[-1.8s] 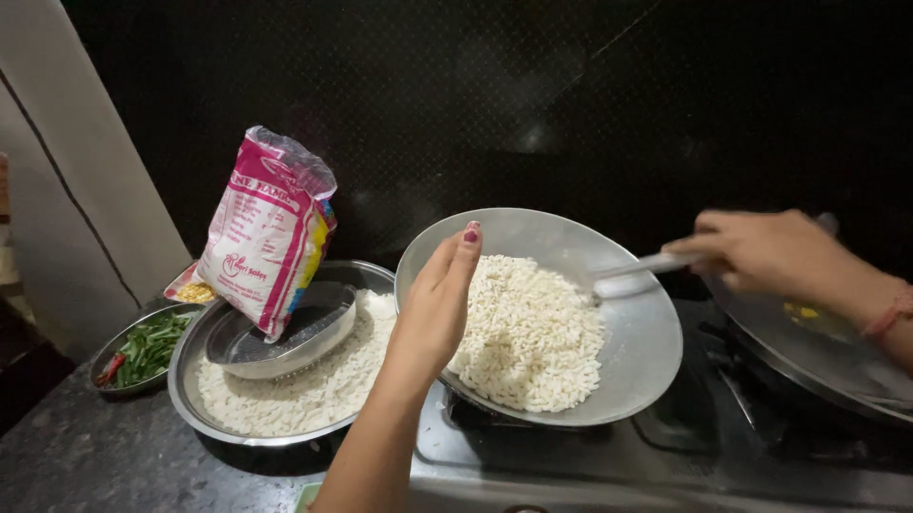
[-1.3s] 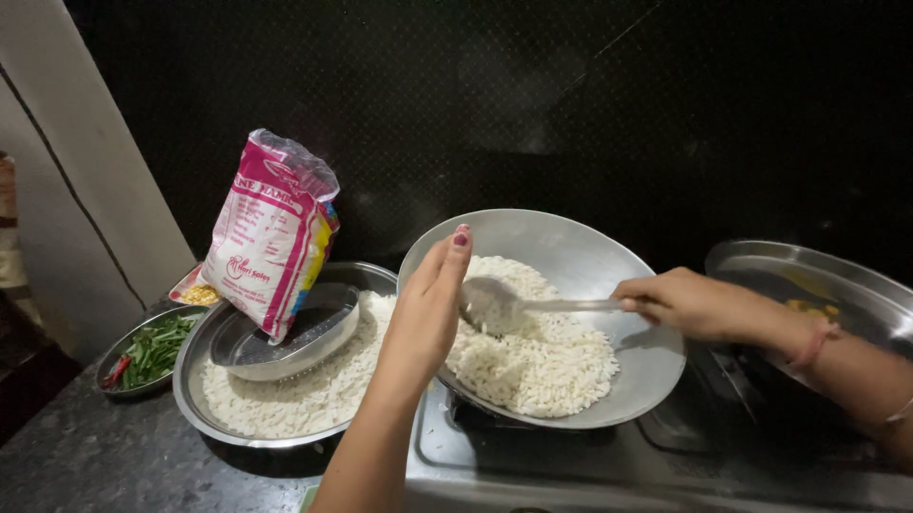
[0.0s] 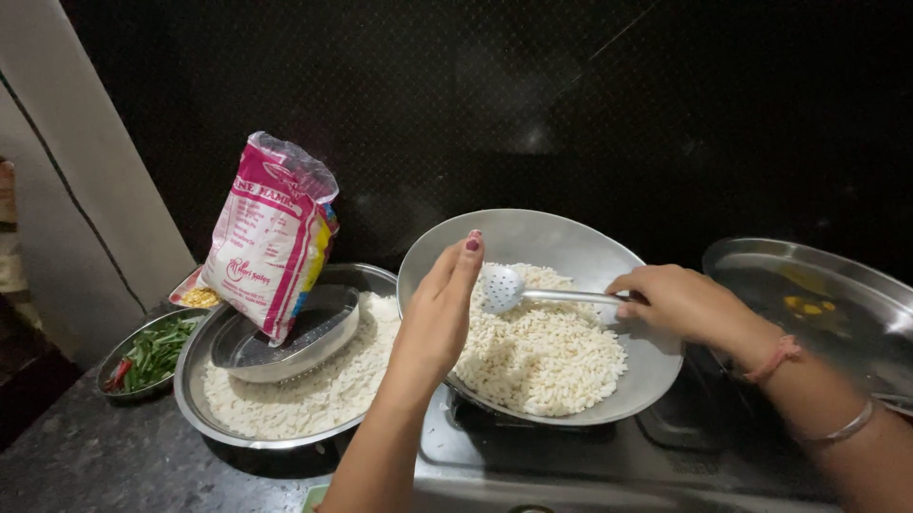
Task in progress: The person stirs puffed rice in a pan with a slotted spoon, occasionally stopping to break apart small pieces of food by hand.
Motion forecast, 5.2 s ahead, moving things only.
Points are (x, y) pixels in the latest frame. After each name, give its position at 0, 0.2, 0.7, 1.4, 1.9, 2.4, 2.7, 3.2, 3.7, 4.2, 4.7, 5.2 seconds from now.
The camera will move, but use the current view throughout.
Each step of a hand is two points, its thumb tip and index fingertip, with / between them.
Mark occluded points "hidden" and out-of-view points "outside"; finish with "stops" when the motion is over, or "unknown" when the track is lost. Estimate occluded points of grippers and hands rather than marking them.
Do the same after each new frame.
slotted metal spoon: (578, 296) (580, 295) (559, 298) stops
left hand: (470, 240)/(480, 247) (476, 243)/(482, 248) (491, 254)/(491, 260) (556, 293)/(562, 293) (563, 298)/(554, 312) (567, 297)/(552, 308) (569, 304)/(554, 316) (574, 316)/(554, 320) (566, 307)/(552, 323) (562, 302)/(552, 327) (566, 304)/(549, 321) (573, 314)/(555, 321)
right hand: (616, 307)/(609, 290) (610, 313)/(601, 287) (572, 321)/(570, 312) (555, 310)/(545, 274) (574, 310)/(564, 291) (577, 309)/(570, 292) (578, 312)/(569, 300) (579, 317)/(566, 301) (581, 313)/(569, 308) (580, 320)/(570, 315) (579, 316)/(567, 304) (578, 320)/(562, 300)

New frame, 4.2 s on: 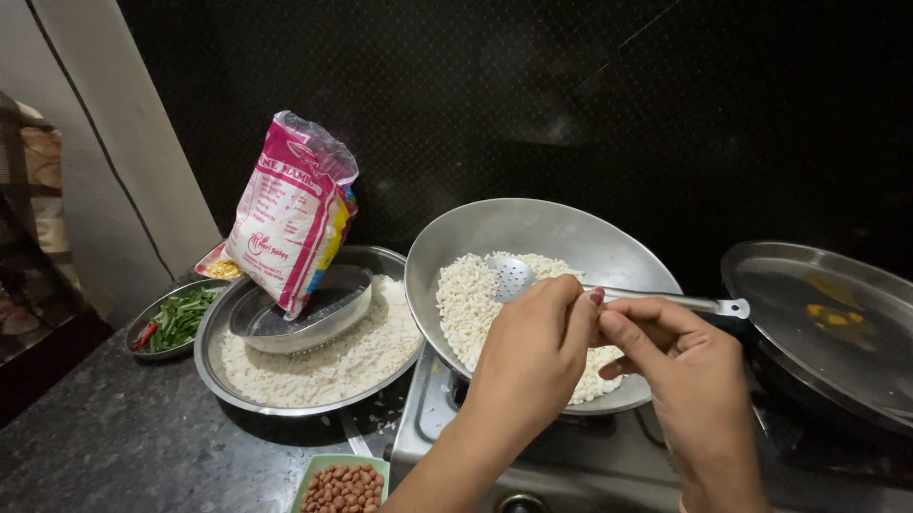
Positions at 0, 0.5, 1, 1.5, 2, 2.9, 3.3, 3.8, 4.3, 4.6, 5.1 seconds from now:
slotted metal spoon: (599, 289) (599, 289) (599, 289) (599, 289) (599, 289) (599, 289) (593, 287) (646, 210) (598, 301) (625, 258) (692, 276)
left hand: (592, 295)/(579, 320) (596, 296)/(576, 313) (603, 307)/(583, 314) (590, 297)/(594, 315) (608, 303)/(593, 331) (586, 284)/(576, 304) (538, 241)/(515, 223) (499, 199)/(478, 186) (495, 202)/(476, 188) (490, 198)/(475, 187) (499, 206)/(484, 193)
right hand: (608, 315)/(598, 309) (608, 310)/(595, 298) (607, 314)/(591, 294) (610, 311)/(600, 302) (599, 323)/(596, 302) (620, 288)/(610, 269) (623, 290)/(612, 259) (693, 217)/(673, 198) (634, 300)/(620, 295) (678, 259)/(673, 277) (748, 271)/(720, 262)

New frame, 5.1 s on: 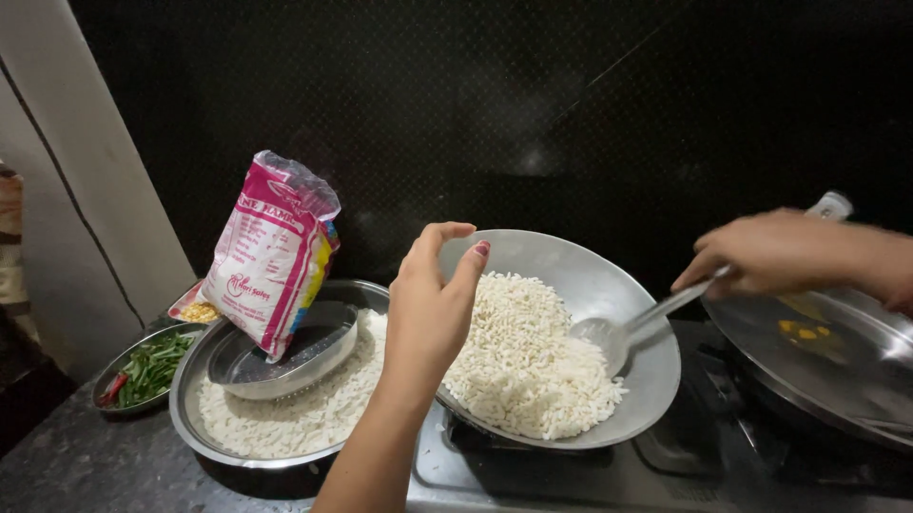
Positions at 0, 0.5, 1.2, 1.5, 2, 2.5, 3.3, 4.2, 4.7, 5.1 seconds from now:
slotted metal spoon: (668, 305) (581, 300) (670, 261) (572, 261) (599, 281) (634, 297) (680, 266) (602, 283) (641, 265) (637, 283)
left hand: (482, 246)/(466, 232) (456, 244)/(452, 240) (458, 237)/(457, 244) (455, 240)/(454, 248) (454, 245)/(457, 253) (465, 248)/(466, 258) (466, 249)/(467, 261) (460, 250)/(462, 260) (464, 250)/(469, 264) (460, 253)/(462, 267)
right hand: (717, 296)/(690, 288) (632, 301)/(625, 309) (725, 254)/(713, 242) (611, 261)/(600, 252) (650, 257)/(623, 263) (672, 293)/(663, 281) (740, 258)/(716, 240) (660, 295)/(650, 294) (715, 268)/(694, 248) (703, 286)/(661, 273)

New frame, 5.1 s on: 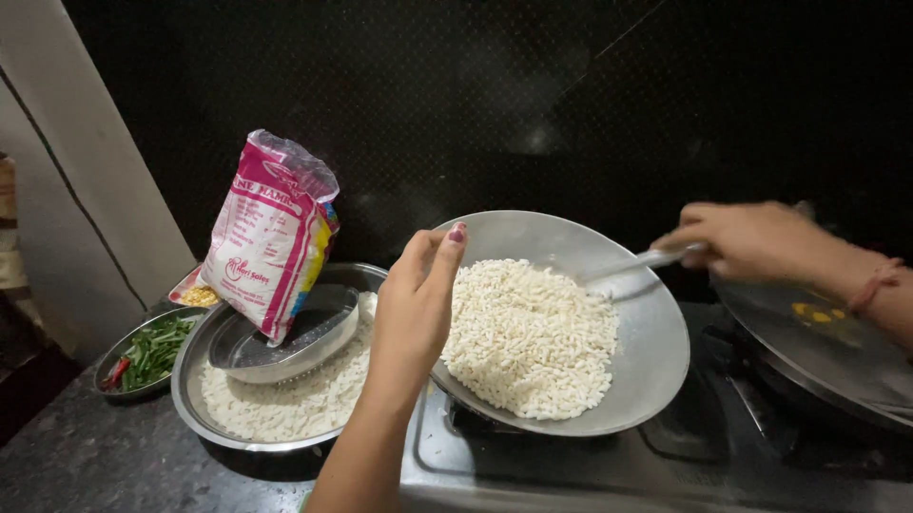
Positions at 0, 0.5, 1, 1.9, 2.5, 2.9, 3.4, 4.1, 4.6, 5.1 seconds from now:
slotted metal spoon: (642, 261) (563, 300) (693, 252) (605, 246) (678, 244) (531, 268) (663, 225) (583, 313) (706, 251) (628, 338)
right hand: (709, 264)/(666, 251) (622, 300)/(627, 312) (761, 248)/(736, 230) (670, 254)/(655, 254) (742, 246)/(724, 226) (617, 246)/(573, 250) (760, 207)/(727, 206) (648, 307)/(639, 300) (791, 238)/(747, 228) (685, 330)/(668, 320)

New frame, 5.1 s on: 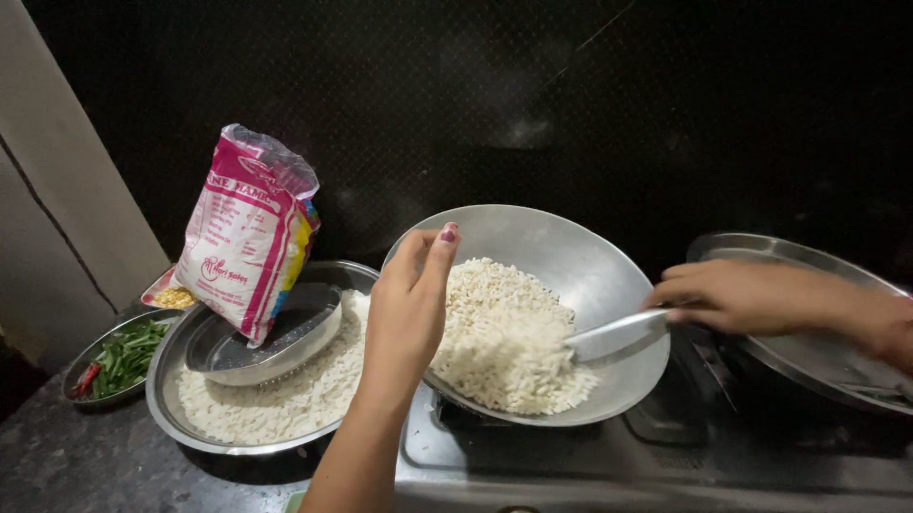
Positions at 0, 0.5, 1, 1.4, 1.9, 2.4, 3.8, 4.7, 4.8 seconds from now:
slotted metal spoon: (611, 331) (606, 256) (641, 211) (582, 317) (605, 242) (650, 242) (464, 283) stops
left hand: (448, 232)/(454, 249) (441, 230)/(446, 248) (450, 230)/(452, 245) (443, 229)/(448, 244) (446, 230)/(450, 245) (449, 230)/(451, 245) (508, 263)/(508, 264) (557, 284)/(541, 301) (556, 286)/(542, 299)
right hand: (665, 322)/(648, 312) (686, 265)/(681, 269) (710, 214)/(687, 192) (640, 308)/(618, 294) (672, 253)/(666, 254) (720, 250)/(701, 231) (557, 280)/(556, 266) (563, 302)/(568, 282) (563, 305)/(572, 283)

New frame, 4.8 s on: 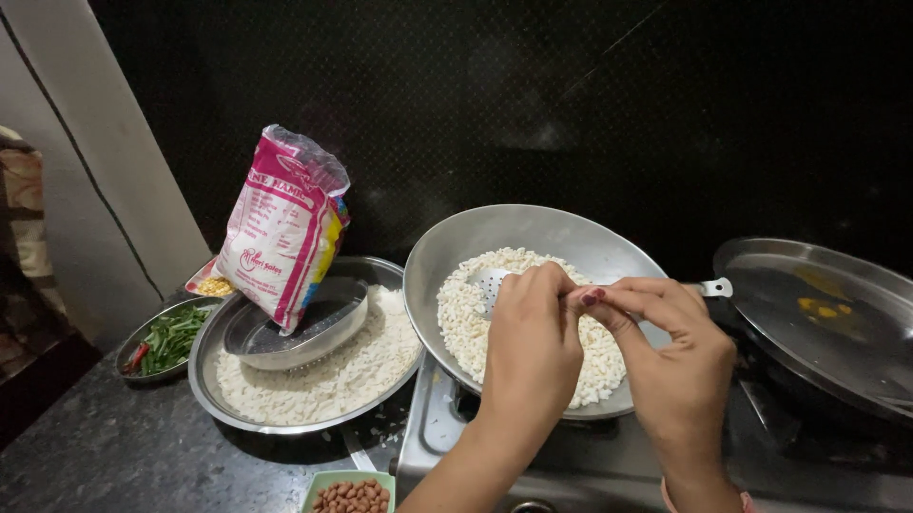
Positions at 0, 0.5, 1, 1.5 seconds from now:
right hand: (592, 310)/(602, 289) (591, 298)/(596, 289) (597, 296)/(589, 308) (585, 297)/(588, 292)

